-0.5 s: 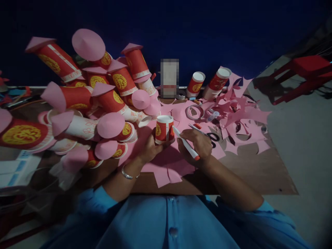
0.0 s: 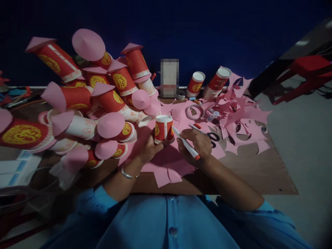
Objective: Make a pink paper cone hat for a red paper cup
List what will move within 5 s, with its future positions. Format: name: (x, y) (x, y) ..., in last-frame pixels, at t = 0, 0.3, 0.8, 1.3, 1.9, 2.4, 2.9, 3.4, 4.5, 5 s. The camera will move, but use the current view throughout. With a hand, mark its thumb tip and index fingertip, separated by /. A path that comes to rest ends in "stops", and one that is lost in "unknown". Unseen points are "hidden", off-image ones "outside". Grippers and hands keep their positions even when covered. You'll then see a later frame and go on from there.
white marker with red end: (186, 143) (186, 147) (180, 151) (179, 150) (179, 152) (183, 148) (185, 149) (178, 152) (185, 146) (184, 148)
left hand: (172, 142)/(168, 130) (171, 139)/(167, 131) (171, 144)/(162, 131) (172, 144)/(164, 133) (172, 142)/(164, 131) (171, 138)/(164, 130) (169, 138)/(162, 129) (171, 143)/(162, 131) (174, 140)/(167, 130) (173, 143)/(167, 130)
right hand: (180, 139)/(178, 138) (179, 141)/(178, 141) (172, 148)/(172, 146) (172, 145)/(171, 146) (173, 147)/(172, 146) (176, 142)/(176, 143) (178, 144)/(176, 144) (171, 148)/(170, 147) (179, 142)/(177, 141) (177, 143)/(176, 142)

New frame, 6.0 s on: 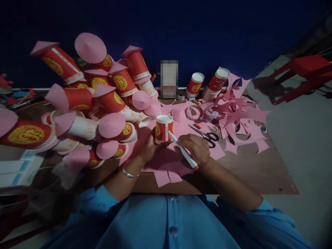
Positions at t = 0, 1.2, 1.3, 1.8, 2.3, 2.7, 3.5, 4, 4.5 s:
red paper cup with gold emblem: (164, 129) (162, 127) (164, 127) (161, 128) (168, 131) (165, 134) stops
white marker with red end: (184, 150) (180, 135) (183, 135) (196, 131) (202, 121) (204, 120) (215, 133) hidden hidden
red marker cap: (197, 127) (197, 127) (197, 127) hidden hidden hidden hidden (169, 127) (163, 130)
left hand: (171, 141)/(166, 128) (159, 138)/(160, 126) (160, 139)/(161, 125) (165, 140)/(159, 128) (171, 141)/(165, 126) (171, 140)/(159, 119) (178, 149)/(177, 137) (170, 137)/(169, 129) (162, 134)/(160, 124)
right hand: (176, 146)/(175, 145) (169, 140)/(173, 124) (169, 140)/(173, 123) (174, 132)/(174, 121) (198, 128)/(193, 125) (197, 128)/(192, 123) (194, 130)/(192, 125) (202, 156)/(196, 143) (191, 172)/(187, 170)

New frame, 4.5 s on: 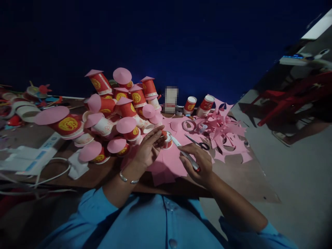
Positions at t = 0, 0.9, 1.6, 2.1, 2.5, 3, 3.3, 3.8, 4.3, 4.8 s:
white marker with red end: (185, 153) (183, 152) (182, 146) (195, 136) (198, 140) stops
red marker cap: (164, 133) (163, 138) (166, 143) (190, 132) stops
left hand: (164, 132)/(162, 127) (161, 137)/(165, 134) (165, 141)/(168, 140) (168, 148)/(173, 142) (166, 153)/(170, 150) (160, 144)/(162, 142) (160, 145)/(162, 143) (155, 141)/(156, 139) stops
right hand: (182, 156)/(178, 151) (179, 152)/(175, 150) (180, 146)/(179, 144) (199, 140)/(196, 136) (194, 138)/(191, 134) unknown

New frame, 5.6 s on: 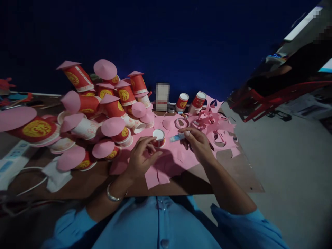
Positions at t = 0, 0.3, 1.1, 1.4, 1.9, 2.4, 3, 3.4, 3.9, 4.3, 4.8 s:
clear glue tube with blue label: (178, 137) (163, 149) (161, 147) (160, 146) (161, 143) (162, 144) (163, 143) (162, 144) (186, 130) (181, 123) (173, 126)
left hand: (159, 151)/(156, 140) (162, 152)/(161, 147) (160, 149)/(159, 145) (160, 147)/(159, 144) (161, 145)/(159, 143) (162, 145)/(160, 143) (164, 146)/(162, 142) (165, 146)/(163, 143) (162, 151)/(153, 131) (161, 145)/(158, 130) (158, 143)/(158, 131)
right hand: (183, 132)/(178, 133) (169, 150)/(164, 141) (173, 142)/(171, 152) (170, 141)/(170, 152) (172, 139)/(170, 149) (169, 144)/(167, 145) (168, 143)/(163, 142) (171, 139)/(166, 150) (188, 128)/(186, 129) (180, 119)/(182, 121) (168, 126)/(170, 128)

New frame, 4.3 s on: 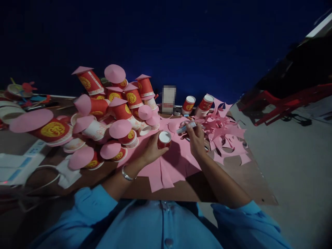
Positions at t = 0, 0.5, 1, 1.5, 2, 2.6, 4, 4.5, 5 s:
red paper cup with gold emblem: (164, 140) (163, 141) (164, 141) (165, 142) (166, 143) (167, 144) (168, 145) (162, 138) (162, 141)
clear glue tube with blue label: (186, 127) (178, 130) (178, 132) (178, 132) (180, 130) (177, 131) (177, 129) (181, 127) (180, 130)
left hand: (165, 148)/(163, 132) (163, 145)/(163, 134) (163, 147)/(163, 135) (164, 146)/(164, 136) (164, 148)/(165, 135) (165, 147)/(166, 136) (165, 149)/(168, 136) (166, 144)/(159, 129) (163, 145)/(162, 133)
right hand: (186, 123)/(187, 125) (173, 129)/(175, 131) (173, 131)/(175, 133) (172, 131)/(174, 133) (174, 129)/(176, 132) (172, 131)/(174, 132) (170, 130)/(172, 131) (178, 125)/(179, 126) (176, 129)/(176, 129)

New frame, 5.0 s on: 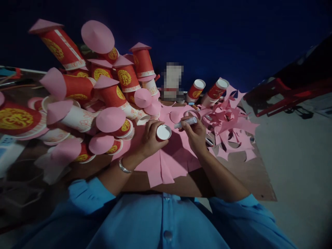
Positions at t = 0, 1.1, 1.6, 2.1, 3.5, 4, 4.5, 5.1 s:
clear glue tube with blue label: (186, 122) (184, 124) (183, 124) (182, 127) (184, 127) (184, 127) (180, 131) (184, 129)
right hand: (181, 121)/(181, 121) (177, 124)/(178, 125) (176, 124)/(177, 125) (174, 127)/(175, 128) (177, 126)/(178, 126) (178, 126)/(178, 127) (174, 132)/(174, 131) (177, 129)/(178, 128)

